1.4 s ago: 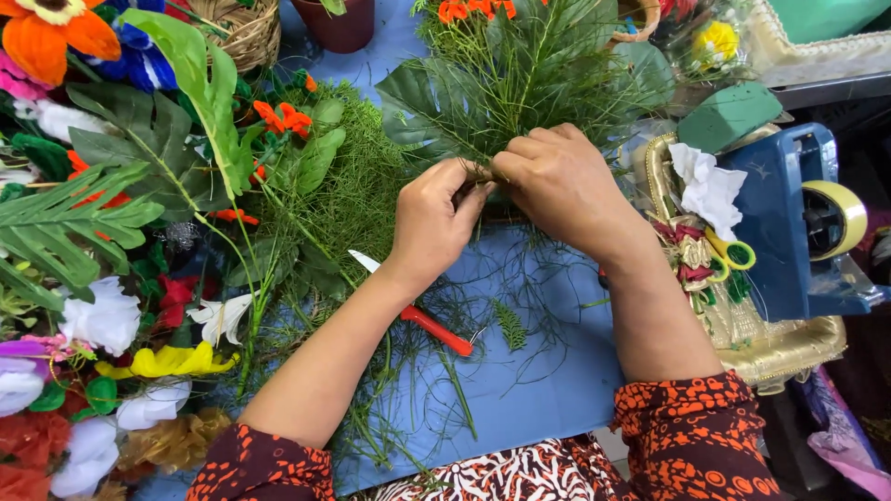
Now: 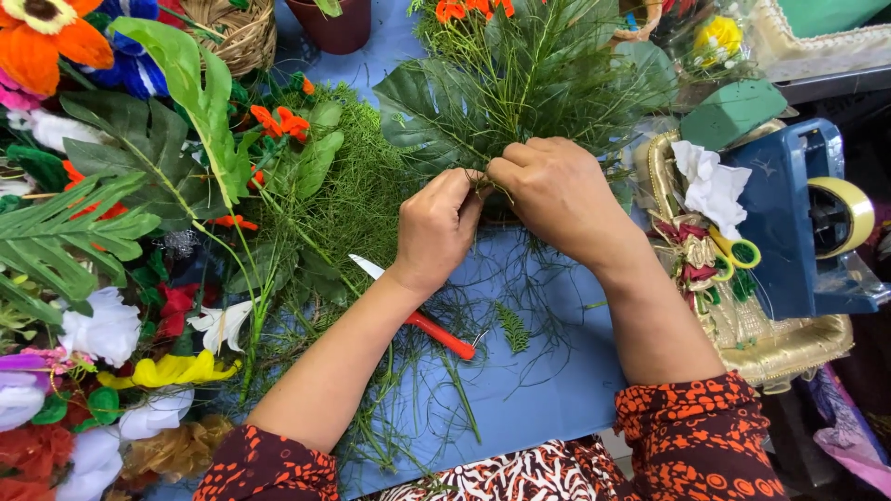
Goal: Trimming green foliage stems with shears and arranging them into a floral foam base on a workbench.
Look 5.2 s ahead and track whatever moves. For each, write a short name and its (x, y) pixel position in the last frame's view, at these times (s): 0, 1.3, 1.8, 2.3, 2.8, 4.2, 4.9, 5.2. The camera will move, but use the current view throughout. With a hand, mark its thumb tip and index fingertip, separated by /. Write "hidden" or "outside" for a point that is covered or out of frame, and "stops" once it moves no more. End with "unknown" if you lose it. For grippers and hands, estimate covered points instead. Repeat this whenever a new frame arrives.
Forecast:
left hand: (483, 186)/(484, 188) (486, 194)/(487, 191) (482, 189)/(481, 187) (486, 191)/(483, 189) (475, 193)/(488, 179) (458, 213)/(458, 171) (405, 343)/(404, 304) (409, 354)/(409, 309)
right hand: (517, 181)/(513, 185) (511, 171)/(511, 186) (507, 169)/(510, 186) (508, 174)/(507, 189) (526, 182)/(516, 188) (640, 146)/(643, 137) (578, 224)/(573, 207) (670, 183)/(660, 173)

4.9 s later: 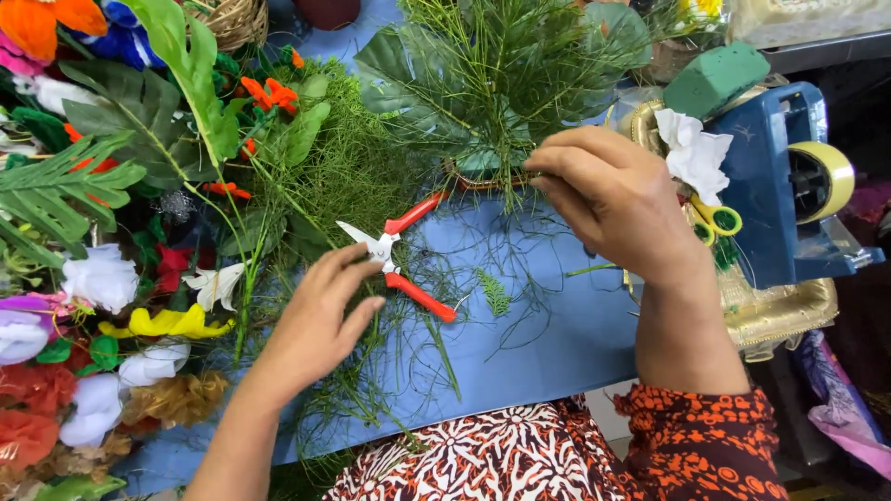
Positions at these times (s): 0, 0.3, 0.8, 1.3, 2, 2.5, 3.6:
red-handled shears: (390, 256) (390, 256) (390, 256) (390, 256) (390, 256) (390, 256) (413, 259)
left hand: (382, 300)/(383, 266) (387, 313)/(389, 272) (421, 333)/(408, 280) (383, 312)/(397, 279) (325, 289)/(311, 261) (304, 257)/(301, 230) (298, 221)/(303, 202)
right hand: (537, 178)/(531, 161) (631, 141)/(623, 132) (556, 170)/(566, 162) (552, 179)/(546, 176) (578, 154)/(574, 153) (507, 294)/(516, 273) (464, 285)/(457, 268)

